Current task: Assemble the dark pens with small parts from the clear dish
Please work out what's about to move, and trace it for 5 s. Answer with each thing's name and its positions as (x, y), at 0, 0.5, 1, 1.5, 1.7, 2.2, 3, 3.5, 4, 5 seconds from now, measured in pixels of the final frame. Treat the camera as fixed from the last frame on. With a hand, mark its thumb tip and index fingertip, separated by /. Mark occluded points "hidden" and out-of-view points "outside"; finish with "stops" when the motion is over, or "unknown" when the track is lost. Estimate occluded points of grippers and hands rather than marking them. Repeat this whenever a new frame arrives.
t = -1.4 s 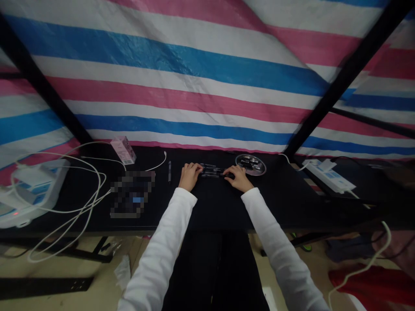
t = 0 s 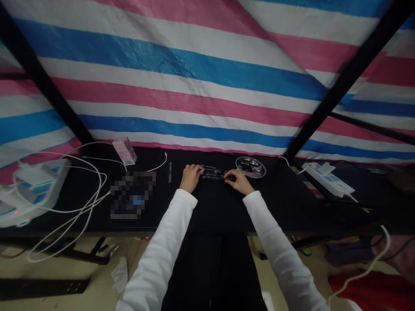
dark pen: (170, 172) (170, 172) (170, 172) (179, 166) (193, 163) (213, 170) (216, 176) (217, 180) (212, 181) (218, 180)
left hand: (203, 170)/(203, 171) (208, 173)/(208, 174) (210, 176)/(209, 173) (181, 171)/(178, 164) (194, 164)/(188, 157) (211, 170)/(204, 165) (210, 175)/(209, 181) (207, 174)/(208, 175) (161, 180)/(152, 175) (211, 180)/(213, 180)
right hand: (225, 180)/(225, 178) (230, 172)/(229, 172) (238, 170)/(236, 167) (236, 171)/(232, 169) (234, 171)/(230, 169) (223, 175)/(224, 181) (226, 176)/(224, 173) (224, 180)/(223, 177) (224, 180)/(223, 178) (225, 179)/(224, 180)

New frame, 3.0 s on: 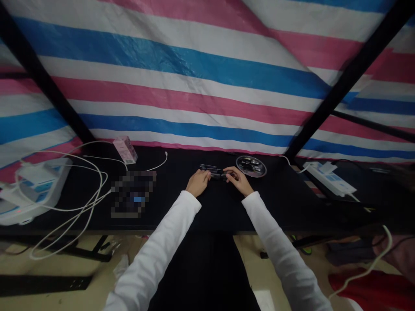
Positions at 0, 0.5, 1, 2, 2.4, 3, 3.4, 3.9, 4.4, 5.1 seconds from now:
left hand: (210, 174)/(210, 181) (207, 174)/(208, 174) (161, 179)/(152, 175) (212, 180)/(214, 180) (209, 180)/(212, 181) (207, 179)/(210, 183) (205, 179)/(208, 184) (206, 181)/(207, 178) (214, 182)/(214, 180) (204, 177)/(204, 178)
right hand: (226, 175)/(224, 172) (224, 179)/(223, 176) (224, 180)/(223, 178) (225, 179)/(225, 180) (225, 180)/(224, 179) (224, 179)/(222, 180) (226, 179)/(226, 177) (234, 175)/(233, 172) (223, 182)/(223, 179) (226, 181)/(226, 178)

